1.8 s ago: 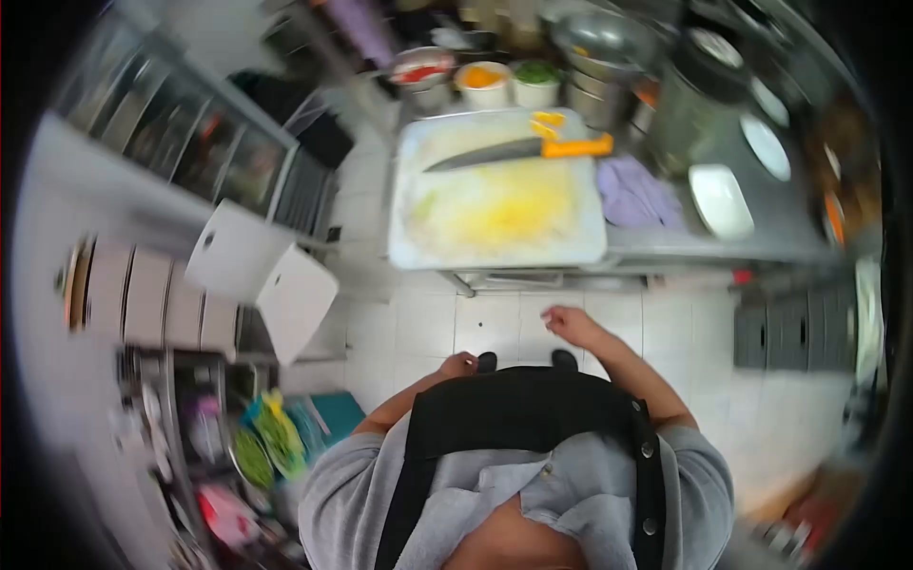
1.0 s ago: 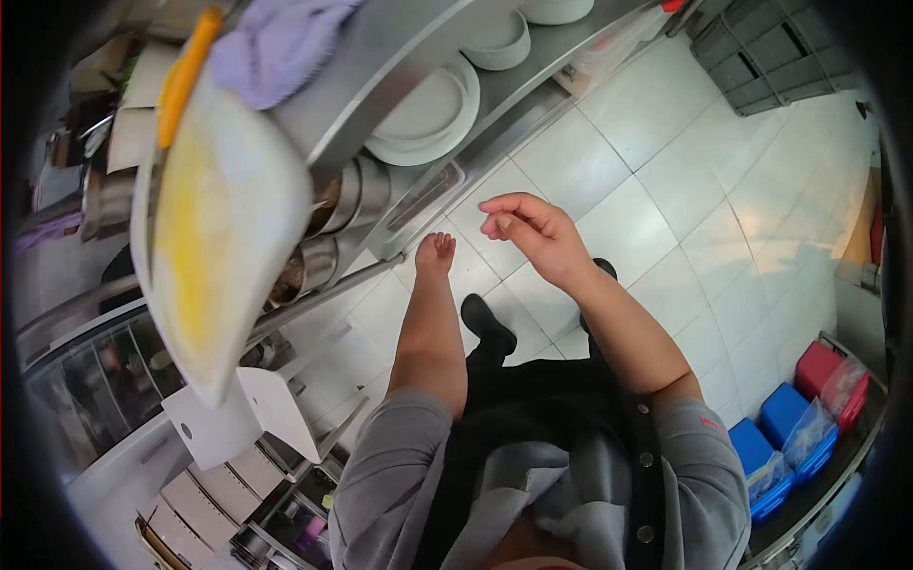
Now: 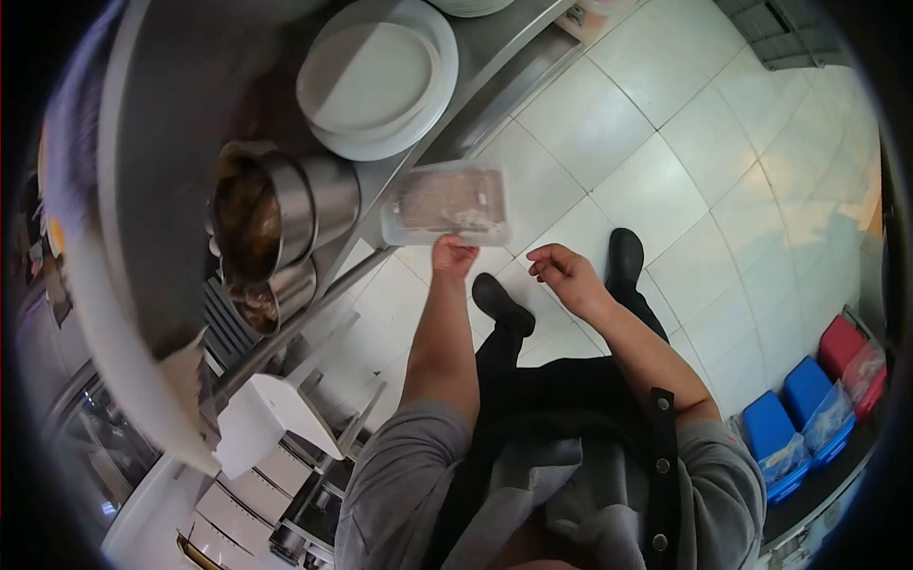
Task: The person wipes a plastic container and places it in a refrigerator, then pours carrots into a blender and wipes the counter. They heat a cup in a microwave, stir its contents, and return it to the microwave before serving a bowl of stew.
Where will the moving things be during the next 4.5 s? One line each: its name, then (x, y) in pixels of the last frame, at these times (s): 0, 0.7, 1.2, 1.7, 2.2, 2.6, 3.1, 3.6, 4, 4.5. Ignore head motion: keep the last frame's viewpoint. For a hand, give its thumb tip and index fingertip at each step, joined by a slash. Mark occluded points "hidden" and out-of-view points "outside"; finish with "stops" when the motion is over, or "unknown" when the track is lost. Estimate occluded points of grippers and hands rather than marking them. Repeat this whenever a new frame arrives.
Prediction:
clear lidded plastic container of meat: (447, 204) (409, 426) outside (176, 496) (189, 496) (151, 505) (174, 497) (166, 500) (181, 500) (164, 487)
purple cleaning cloth: (68, 121) hidden (95, 160) (98, 504) (126, 411) (164, 457) (179, 506) hidden (117, 417) (118, 460)
left hand: (456, 235)/(458, 225) (442, 465)/(436, 435) outside (211, 516)/(202, 478) (218, 528)/(201, 472) (212, 541)/(193, 480) (206, 522)/(199, 479) (200, 521)/(184, 479) (202, 517)/(188, 477) (200, 516)/(209, 473)

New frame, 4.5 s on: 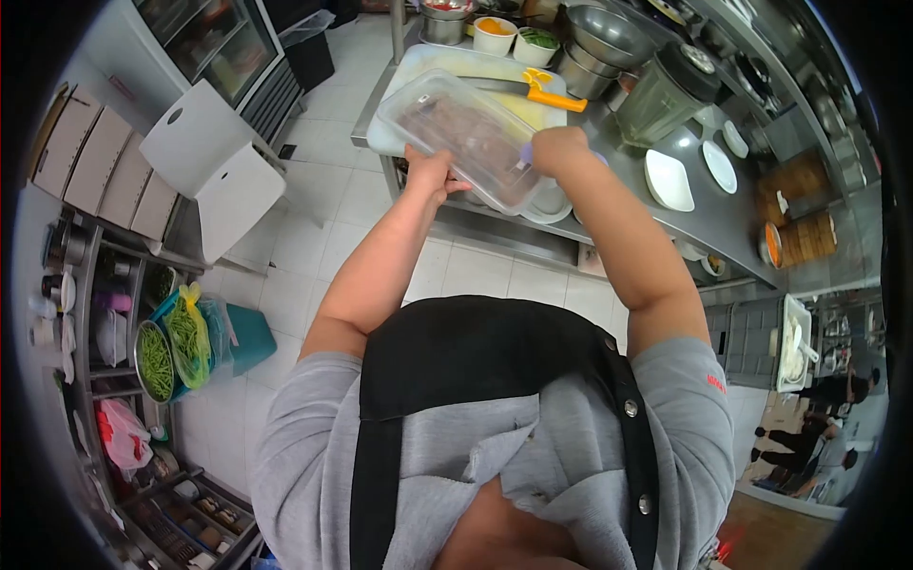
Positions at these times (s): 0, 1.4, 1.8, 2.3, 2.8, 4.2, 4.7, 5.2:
clear lidded plastic container of meat: (465, 140) (468, 132) (468, 138) (469, 131) (472, 125) (475, 131) (469, 147) (474, 115)
purple cleaning cloth: (529, 151) (488, 209) (576, 201) (550, 235) (557, 235) (580, 199) (584, 167) (570, 271)
left hand: (449, 158)/(407, 151) (452, 167)/(427, 142) (454, 169)/(426, 144) (460, 153)/(419, 136) (470, 140)/(419, 145) (449, 152)/(430, 128) (457, 163)/(428, 144) (476, 134)/(425, 138)
right hand: (543, 164)/(543, 158) (511, 217)/(500, 206) (533, 207)/(528, 201) (565, 232)/(545, 221) (571, 219)/(572, 201) (608, 180)/(582, 170) (562, 172)/(562, 156) (577, 259)/(558, 244)

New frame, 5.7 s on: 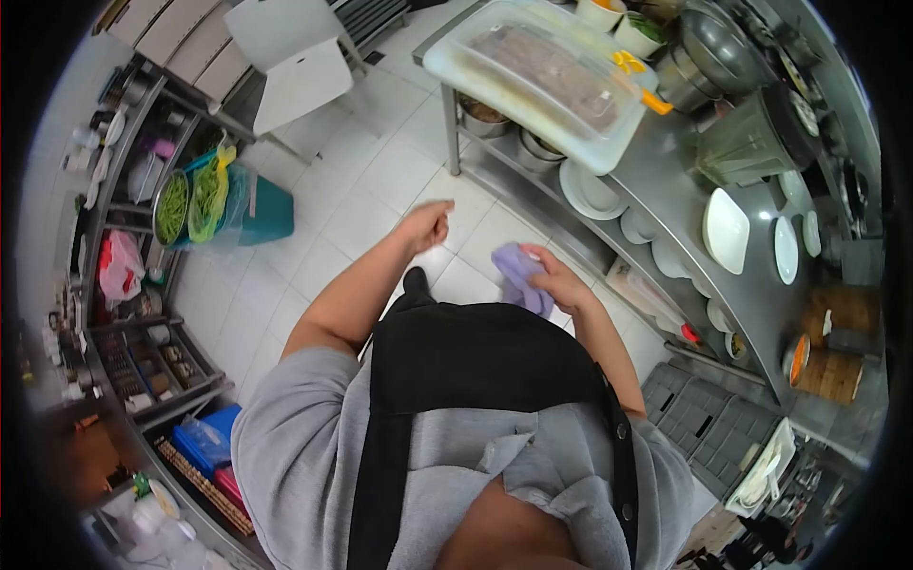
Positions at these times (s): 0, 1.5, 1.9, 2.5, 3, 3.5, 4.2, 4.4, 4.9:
purple cleaning cloth: (522, 278) (607, 252) (556, 202) (467, 155) (580, 264) (550, 282) (477, 175) (458, 123) (439, 118)
left hand: (450, 202)/(450, 213) (437, 351)/(435, 341) (431, 338)/(428, 328) (423, 337)/(420, 328) (437, 341)/(433, 334) (427, 328)/(425, 329) (368, 277)/(364, 274) (377, 189)/(388, 194) (421, 99)/(428, 85)
right hand: (529, 282)/(519, 250) (603, 240)/(612, 250) (544, 206)/(556, 202) (467, 163)/(459, 152) (574, 266)/(577, 263) (545, 278)/(555, 273) (494, 157)/(480, 149) (494, 87)/(451, 97) (437, 124)/(429, 114)

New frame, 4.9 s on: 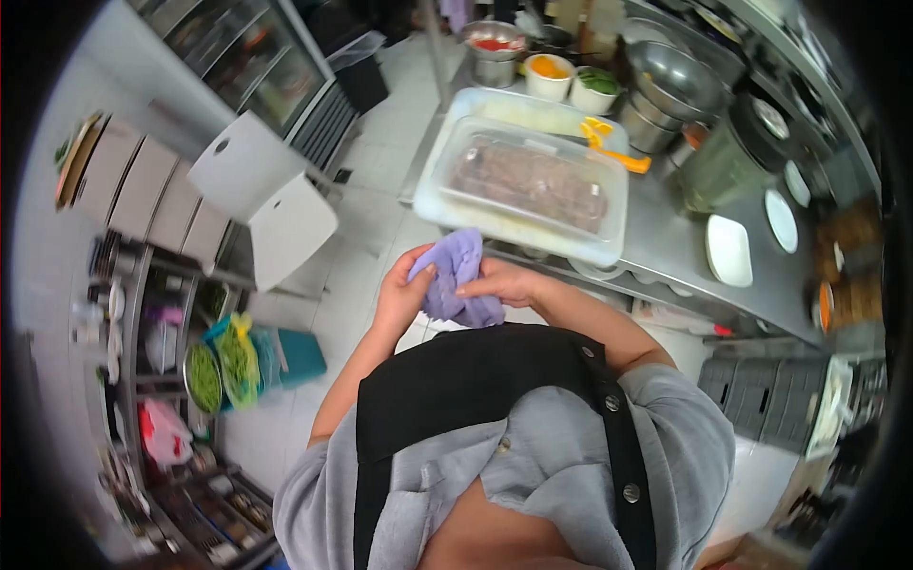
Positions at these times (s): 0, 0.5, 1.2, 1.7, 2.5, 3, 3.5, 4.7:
purple cleaning cloth: (458, 279) (449, 219) (466, 241) (481, 294) (650, 216) (647, 201) stops
left hand: (435, 268)/(435, 248) (415, 205)/(425, 170) (423, 244)/(434, 229) (456, 264)/(450, 268) (463, 280)/(467, 276) (474, 191)/(476, 200) (477, 203)/(479, 202) (468, 225)/(471, 219)
right hand: (460, 291)/(444, 273) (492, 199)/(476, 192) (514, 276)/(495, 253) (532, 271)/(511, 252) (656, 225)/(670, 220) (633, 225)/(633, 205) stops

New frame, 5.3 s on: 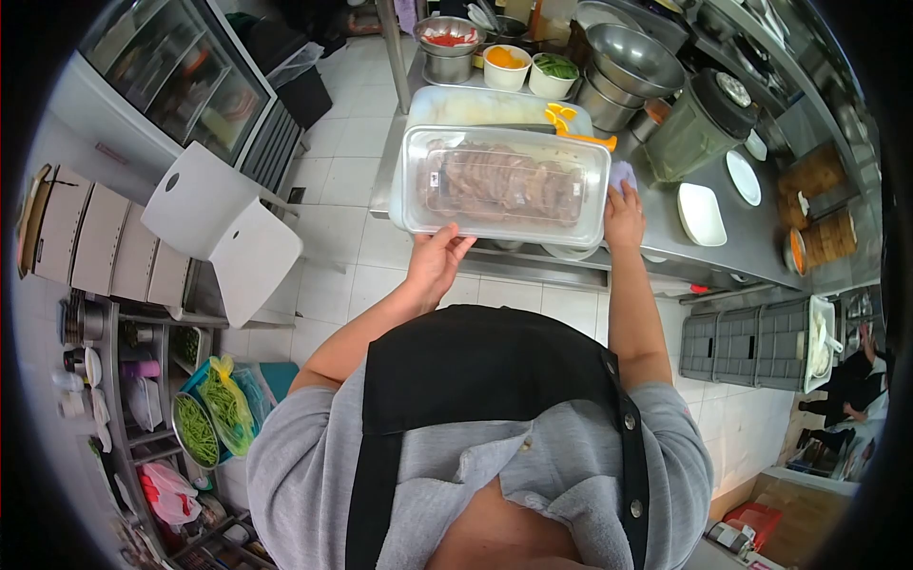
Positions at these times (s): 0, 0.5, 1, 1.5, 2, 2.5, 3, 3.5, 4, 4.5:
clear lidded plastic container of meat: (505, 185) (505, 186) (505, 187) (517, 188) (529, 196) (519, 200) (474, 208) (337, 240) (234, 229) (244, 141)
purple cleaning cloth: (622, 177) (622, 176) (622, 177) (624, 182) (628, 186) (630, 187) (618, 179) (623, 200) stops
left hand: (453, 225)/(449, 217) (454, 227)/(445, 215) (455, 227)/(447, 215) (444, 219)/(448, 217) (450, 202)/(449, 219) (443, 235)/(459, 229) (402, 274)/(408, 243) (306, 317)/(315, 284) (211, 287)/(222, 261) (210, 187)/(226, 170)
right hand: (610, 202)/(609, 185) (610, 202)/(608, 185) (610, 202)/(609, 184) (607, 202)/(608, 187) (609, 209)/(610, 192) (608, 208)/(610, 190) (609, 205)/(608, 188) (428, 200)/(425, 170) (322, 174)/(322, 175) (319, 111)/(317, 118)

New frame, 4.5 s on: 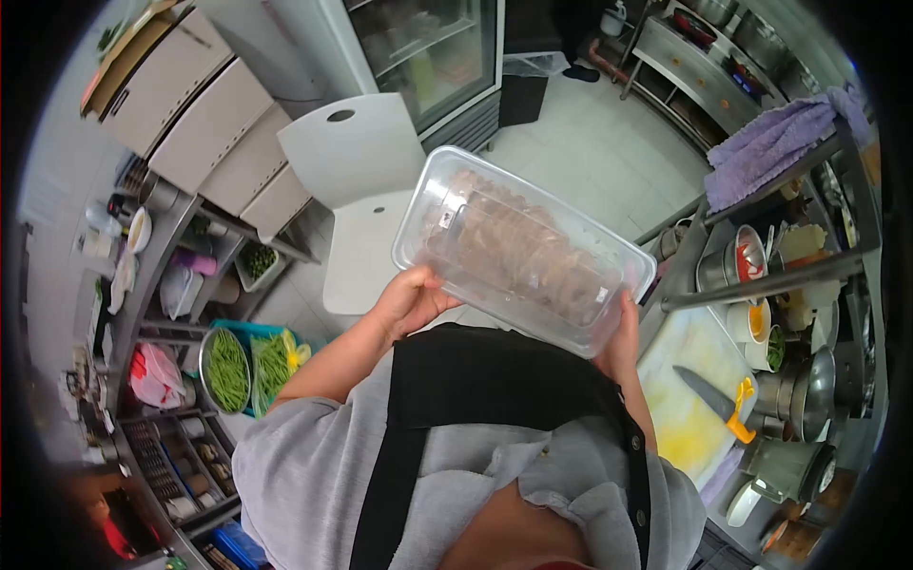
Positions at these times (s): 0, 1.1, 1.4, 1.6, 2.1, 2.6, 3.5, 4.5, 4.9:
clear lidded plastic container of meat: (522, 251) (564, 19) outside outside outside outside outside outside outside
glass refrigerator door: (425, 57) (425, 57) (425, 57) (425, 57) outside outside (196, 197) (189, 212) (206, 218)
left hand: (439, 279)/(464, 247) (519, 2)/(531, 12) outside outside outside outside outside outside outside
right hand: (625, 290)/(607, 273) (614, 60)/(621, 32) (648, 6)/(658, 6) outside outside outside outside unknown

